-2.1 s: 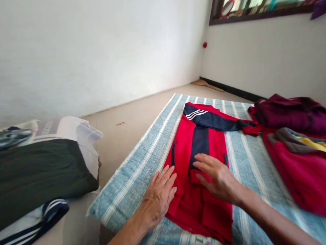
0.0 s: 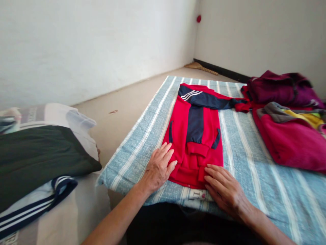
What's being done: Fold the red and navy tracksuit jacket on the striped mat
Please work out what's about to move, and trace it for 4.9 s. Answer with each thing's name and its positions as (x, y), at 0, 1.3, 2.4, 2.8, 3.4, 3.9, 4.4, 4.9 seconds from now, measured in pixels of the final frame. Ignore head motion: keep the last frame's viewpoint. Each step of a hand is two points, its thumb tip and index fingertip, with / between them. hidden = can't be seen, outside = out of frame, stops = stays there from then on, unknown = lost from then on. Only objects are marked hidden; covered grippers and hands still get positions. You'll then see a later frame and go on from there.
left hand: (174, 161)/(175, 151) (170, 179)/(174, 158) (174, 180)/(177, 170) (172, 177)/(179, 160) (168, 168)/(168, 152) (162, 169)/(172, 156) (161, 171)/(173, 158) (166, 177)/(173, 159)
right hand: (209, 185)/(204, 180) (186, 162)/(180, 162) (189, 155)/(184, 158) (186, 159)/(183, 159) (181, 159)/(178, 162) (182, 164)/(182, 166) (181, 166)/(177, 164) (182, 168)/(176, 162)

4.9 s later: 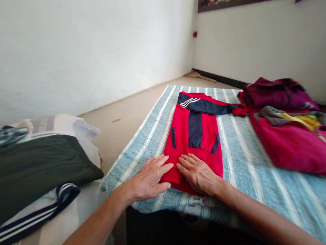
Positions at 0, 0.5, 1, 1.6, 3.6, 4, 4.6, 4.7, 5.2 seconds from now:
left hand: (166, 182)/(173, 164) (183, 144)/(182, 137) (183, 145)/(183, 139) (182, 146)/(185, 141) (179, 122)/(182, 124) (182, 119)/(183, 118) (184, 112)/(183, 110) stops
right hand: (183, 173)/(176, 167) (190, 172)/(183, 171) (210, 169)/(204, 168) (208, 182)/(202, 179) (197, 197)/(194, 198) (198, 169)/(196, 174) (196, 131)/(196, 137) (195, 125)/(194, 130) (218, 105)/(221, 106)

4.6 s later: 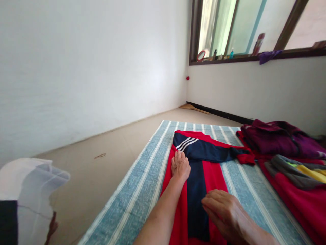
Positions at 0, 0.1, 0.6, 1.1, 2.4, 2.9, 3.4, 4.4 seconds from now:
red and navy tracksuit jacket: (197, 185) (197, 185) (201, 186) (200, 186) hidden (209, 181) stops
right hand: (207, 204)/(207, 214) (204, 190)/(203, 196) (224, 147)/(228, 148) (233, 149)/(237, 153) unknown

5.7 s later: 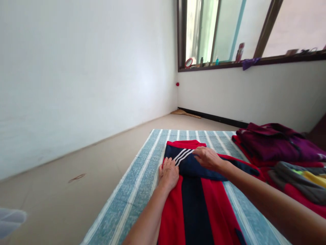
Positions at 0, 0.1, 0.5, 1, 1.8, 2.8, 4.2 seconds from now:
left hand: (175, 167)/(175, 161) (175, 166)/(175, 162) (176, 150)/(174, 147) stops
right hand: (196, 156)/(195, 158) (208, 156)/(207, 158) (225, 158)/(230, 160) (226, 158)/(230, 163) (224, 159)/(227, 164) stops

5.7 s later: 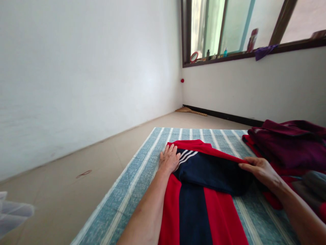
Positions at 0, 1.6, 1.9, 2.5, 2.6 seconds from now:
red and navy tracksuit jacket: (194, 204) (196, 203) (197, 204) (200, 207) (201, 209)
right hand: (238, 164)/(242, 171) (187, 232)/(188, 237) unknown

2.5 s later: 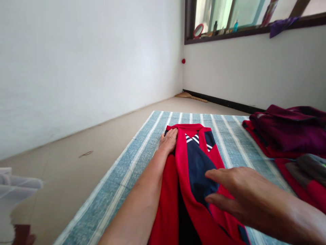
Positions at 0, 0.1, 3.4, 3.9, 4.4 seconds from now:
red and navy tracksuit jacket: (196, 182) (197, 184) (193, 199) stops
right hand: (210, 195)/(213, 192) (208, 222)/(210, 213) (182, 212)/(186, 174) (184, 211)/(186, 175) outside

